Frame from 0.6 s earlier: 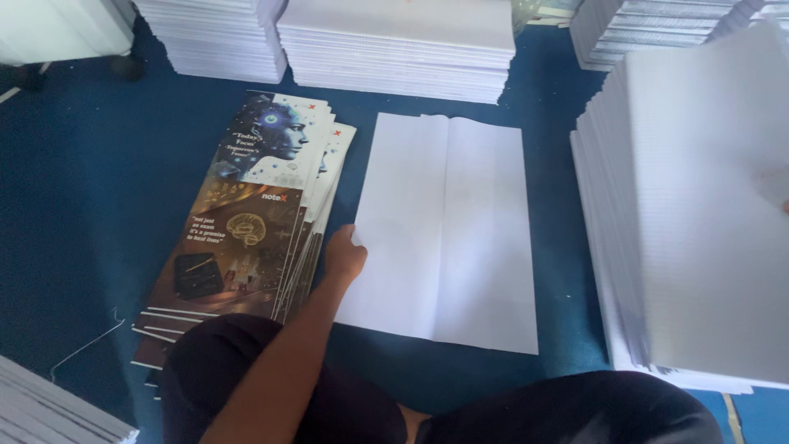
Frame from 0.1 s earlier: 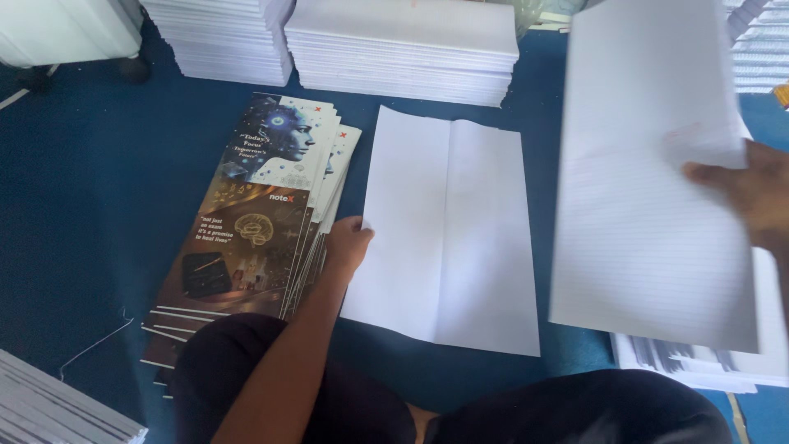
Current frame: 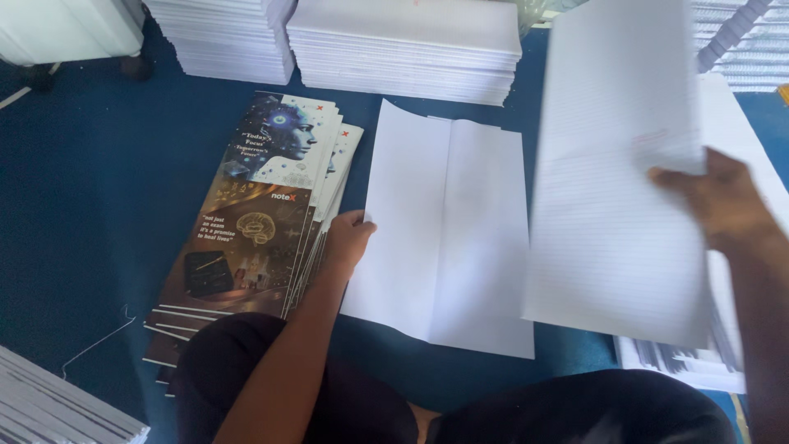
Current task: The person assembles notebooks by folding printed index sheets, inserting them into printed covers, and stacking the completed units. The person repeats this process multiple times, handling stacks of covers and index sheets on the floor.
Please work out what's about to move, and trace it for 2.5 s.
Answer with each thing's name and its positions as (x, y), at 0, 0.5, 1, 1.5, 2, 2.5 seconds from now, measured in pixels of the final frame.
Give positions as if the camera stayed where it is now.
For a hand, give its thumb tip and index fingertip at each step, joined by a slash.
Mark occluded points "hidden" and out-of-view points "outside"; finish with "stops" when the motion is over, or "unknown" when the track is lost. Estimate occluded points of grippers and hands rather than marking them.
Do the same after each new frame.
folded printed index sheet: (441, 231) (427, 230) (437, 225) (453, 237) (463, 234) (453, 218)
folded bundle of ruled pages: (619, 175) (515, 217) (489, 222) (495, 236) hidden hidden
left hand: (374, 226)/(375, 223) (393, 223)/(397, 214) (416, 229)/(419, 210) (433, 239)/(449, 257) (422, 261)/(409, 234) (395, 211)/(409, 207)
right hand: (658, 176)/(667, 163) (538, 220)/(546, 206) (511, 227)/(516, 218) (501, 235)/(507, 226) (505, 239)/(503, 227) (493, 223)/(485, 214)

